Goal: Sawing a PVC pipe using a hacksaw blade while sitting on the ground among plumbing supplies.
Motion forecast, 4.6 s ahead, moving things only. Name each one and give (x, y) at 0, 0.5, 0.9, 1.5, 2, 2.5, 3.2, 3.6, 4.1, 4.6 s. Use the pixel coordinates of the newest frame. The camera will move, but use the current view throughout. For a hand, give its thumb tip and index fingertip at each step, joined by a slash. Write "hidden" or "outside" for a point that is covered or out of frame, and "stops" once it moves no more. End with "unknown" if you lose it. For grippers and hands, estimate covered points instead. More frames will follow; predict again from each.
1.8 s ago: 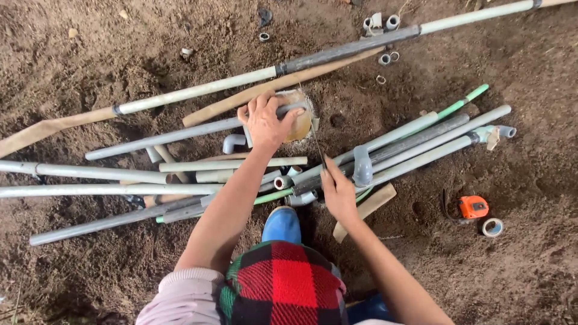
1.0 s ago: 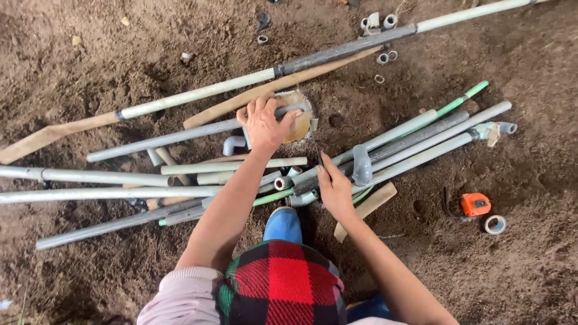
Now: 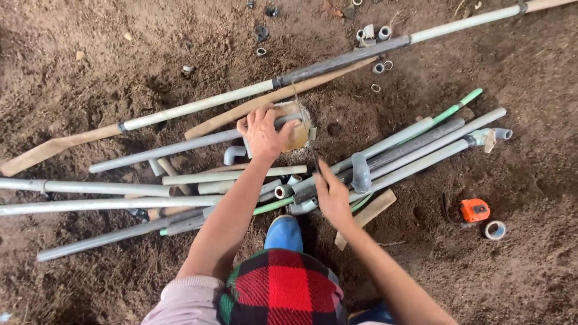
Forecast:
thin hacksaw blade: (307, 131) (309, 142) (308, 141) (308, 126) (308, 124) (312, 142) (307, 123) (306, 121) (310, 136) (313, 133)
right hand: (317, 174)/(320, 159) (319, 188)/(322, 171) (319, 182)/(321, 166) (317, 173)/(320, 156) (317, 172)/(320, 156) (320, 189)/(325, 172) (318, 171)/(320, 153) (317, 168)/(319, 152) (319, 178)/(321, 161) (321, 177)/(324, 161)

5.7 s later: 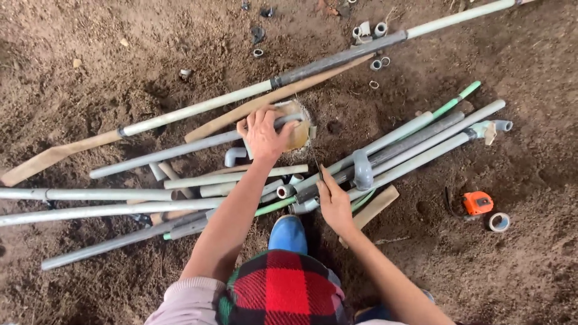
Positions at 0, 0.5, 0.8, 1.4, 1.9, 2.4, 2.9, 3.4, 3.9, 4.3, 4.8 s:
thin hacksaw blade: (309, 137) (309, 135) (310, 135) (311, 132) (309, 132) (309, 131) (311, 139) (310, 133) (309, 128) (309, 130) (307, 123)
left hand: (297, 120)/(280, 115) (296, 123)/(281, 117) (295, 123)/(281, 116) (282, 116)/(271, 114) (263, 113)/(255, 123) stops
right hand: (321, 180)/(323, 163) (321, 179)/(322, 162) (321, 182)/(323, 166) (323, 178)/(326, 161) (321, 176)/(325, 160) (320, 175)/(323, 158) (321, 180)/(324, 164) (319, 173)/(323, 158) (320, 171)/(323, 155) (319, 172)/(323, 156) (317, 168)/(320, 151)

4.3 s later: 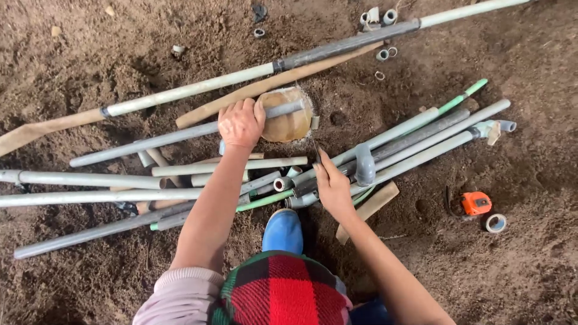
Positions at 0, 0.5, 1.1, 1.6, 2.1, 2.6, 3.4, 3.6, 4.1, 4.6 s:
thin hacksaw blade: (309, 122) (307, 114) (312, 132) (311, 117) (307, 110) (306, 112) (306, 112) (314, 133) (307, 116) (306, 111)

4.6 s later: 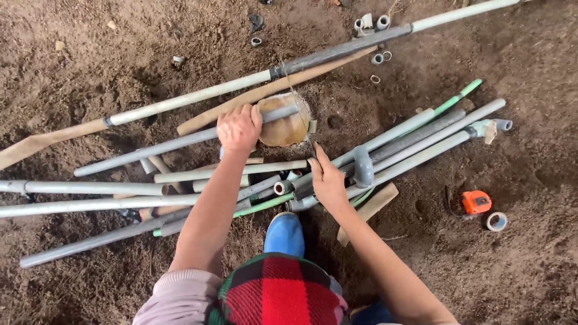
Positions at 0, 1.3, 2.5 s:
thin hacksaw blade: (302, 116) (304, 124) (309, 130)
right hand: (314, 164)/(317, 147) (316, 172)/(320, 154) (323, 176)/(325, 160)

